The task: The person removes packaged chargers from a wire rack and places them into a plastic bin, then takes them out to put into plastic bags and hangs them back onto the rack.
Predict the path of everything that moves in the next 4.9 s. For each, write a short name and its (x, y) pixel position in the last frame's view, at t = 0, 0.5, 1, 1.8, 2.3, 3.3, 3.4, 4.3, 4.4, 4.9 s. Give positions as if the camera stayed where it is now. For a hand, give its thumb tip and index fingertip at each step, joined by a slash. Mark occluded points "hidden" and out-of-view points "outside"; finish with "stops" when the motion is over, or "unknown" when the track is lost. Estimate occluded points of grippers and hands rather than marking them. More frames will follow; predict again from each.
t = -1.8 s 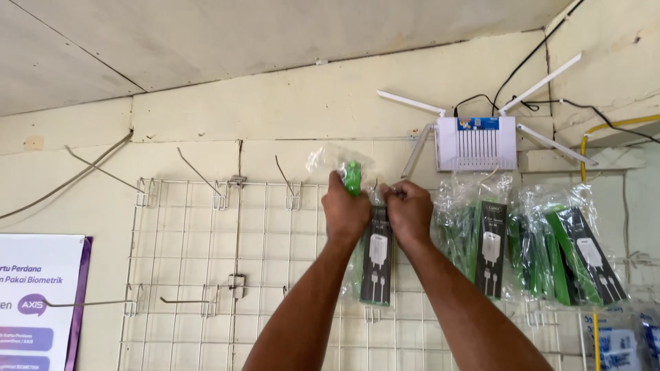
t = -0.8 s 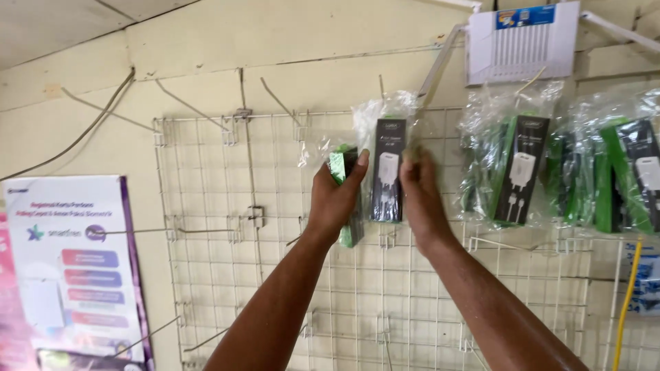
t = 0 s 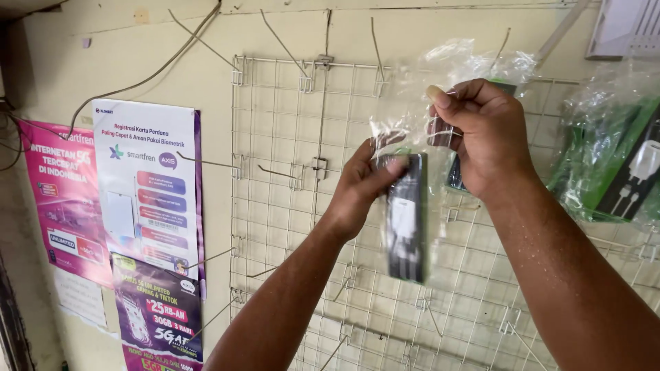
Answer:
bagged black and green charger box: (405, 216) (385, 211) (409, 226) (386, 185) (403, 151) (404, 107) (399, 106) (389, 100) (391, 99) (393, 104)
left hand: (400, 162)/(400, 137) (402, 111)/(404, 120) (398, 121)/(391, 142) (395, 79)/(391, 90) (372, 54)/(353, 59) (381, 14)/(383, 31) (379, 12)/(380, 29) (381, 13)/(380, 34) (380, 16)/(379, 35) (383, 26)/(382, 45)
right hand: (439, 96)/(446, 100) (457, 115)/(476, 97) (445, 136)/(449, 118) (431, 92)/(426, 92) (416, 46)/(416, 54) (408, 7)/(408, 24) (405, 8)/(407, 25) (405, 17)/(400, 24) (405, 21)/(400, 26) (406, 28)/(400, 34)

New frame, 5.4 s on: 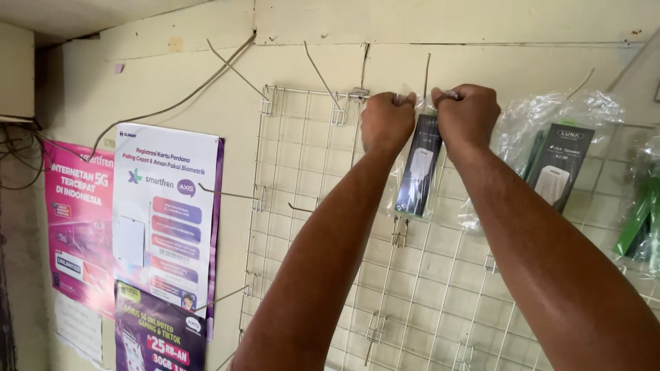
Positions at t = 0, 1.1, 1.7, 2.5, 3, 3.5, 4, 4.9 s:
left hand: (414, 95)/(407, 112) (420, 134)/(394, 123) (403, 231)/(403, 225) outside outside outside outside outside
right hand: (437, 92)/(440, 108) (459, 114)/(480, 112) (421, 232)/(414, 238) outside outside outside outside outside

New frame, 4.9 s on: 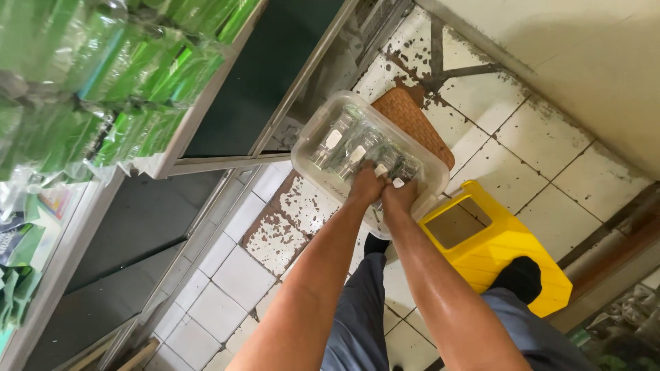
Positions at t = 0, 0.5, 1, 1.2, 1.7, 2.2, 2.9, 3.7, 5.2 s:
bagged black and green charger box: hidden hidden (394, 180) (396, 177) (398, 177) (396, 181) (408, 207) outside hidden
bagged black and green charger box: hidden hidden hidden hidden (387, 173) (385, 178) (397, 199) outside hidden
left hand: (386, 176)/(371, 161) (389, 168)/(372, 159) (381, 166)/(375, 167) (390, 164)/(383, 173) (398, 161)/(385, 169) (404, 163)/(384, 158) (418, 206)/(401, 180) outside unknown
right hand: (384, 176)/(401, 171) (385, 177)/(398, 179) (392, 175)/(400, 177) (394, 173)/(400, 175) (402, 169)/(397, 171) (406, 170)/(403, 171) (429, 187)/(432, 174) outside unknown

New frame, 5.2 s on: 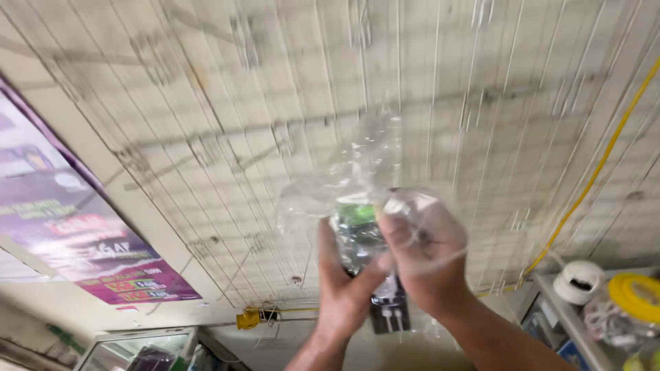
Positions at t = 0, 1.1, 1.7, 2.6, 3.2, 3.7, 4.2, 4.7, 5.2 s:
bagged black and green charger box: (387, 283) (381, 12) (355, 21) (322, 25) outside outside outside hidden hidden
bagged black and green charger box: (359, 242) outside outside outside outside outside hidden hidden hidden
left hand: (388, 249)/(354, 207) outside outside outside outside outside unknown
right hand: (388, 214)/(389, 202) outside outside outside outside outside unknown

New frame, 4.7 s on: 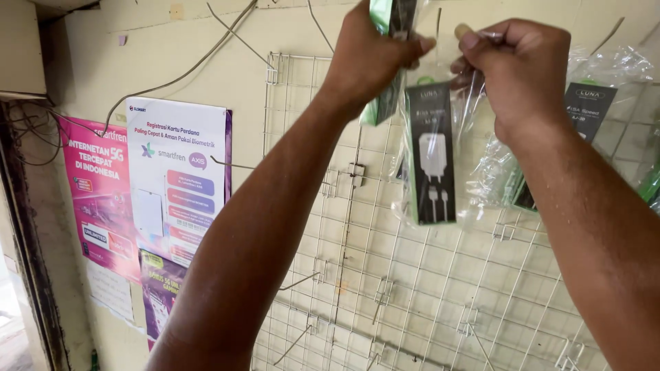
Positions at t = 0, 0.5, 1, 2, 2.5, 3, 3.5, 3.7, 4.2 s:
bagged black and green charger box: (431, 153) (416, 114) (419, 109) (418, 105) (413, 103) (413, 113) (412, 127) (413, 130) (405, 125)
bagged black and green charger box: (388, 57) (380, 33) (380, 50) (386, 9) (381, 18) (396, 30) (386, 60) (381, 73) (357, 94)
left hand: (429, 41)/(410, 20) (422, 3)/(410, 5) (415, 9)/(414, 20) (418, 4)/outside (409, 9)/outside (400, 24)/outside (407, 54)/(383, 43) (407, 61)/(380, 56) (383, 51)/(360, 51)
right hand: (466, 35)/(462, 47) outside/(454, 16) (457, 5)/(458, 15) outside/(440, 9) outside/(428, 21) (430, 23)/(433, 43) (427, 49)/(435, 68) (429, 58)/(434, 75) (430, 38)/(436, 58)

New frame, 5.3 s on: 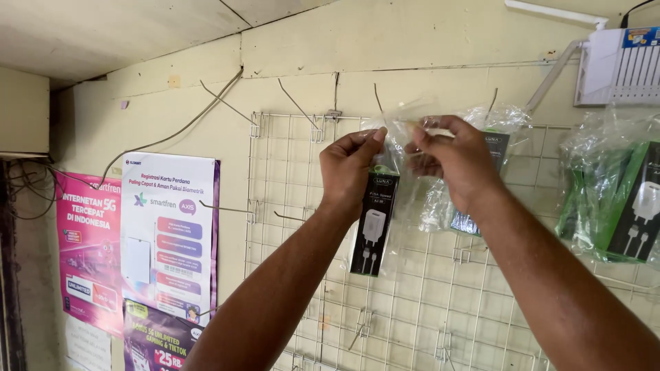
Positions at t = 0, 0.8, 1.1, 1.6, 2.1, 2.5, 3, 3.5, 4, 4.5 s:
bagged black and green charger box: (374, 224) (385, 238) (377, 244) (364, 230) (379, 231) (387, 222) (383, 173) (383, 162) (381, 159) (381, 156)
left hand: (381, 133)/(382, 139) (374, 145)/(372, 150) (375, 145)/(370, 141) (373, 131)/(371, 140) (367, 132)/(358, 140) (377, 141)/(378, 152) (382, 88)/(379, 109) (382, 79)/(377, 96) stops
right hand: (414, 130)/(418, 129) (425, 152)/(425, 131) (421, 158)/(417, 159) (406, 151)/(402, 143) (395, 139)/(394, 153) (395, 127)/(394, 138) (403, 90)/(401, 104) (402, 83)/(398, 95) (398, 83)/(400, 99) (396, 82)/(396, 98)

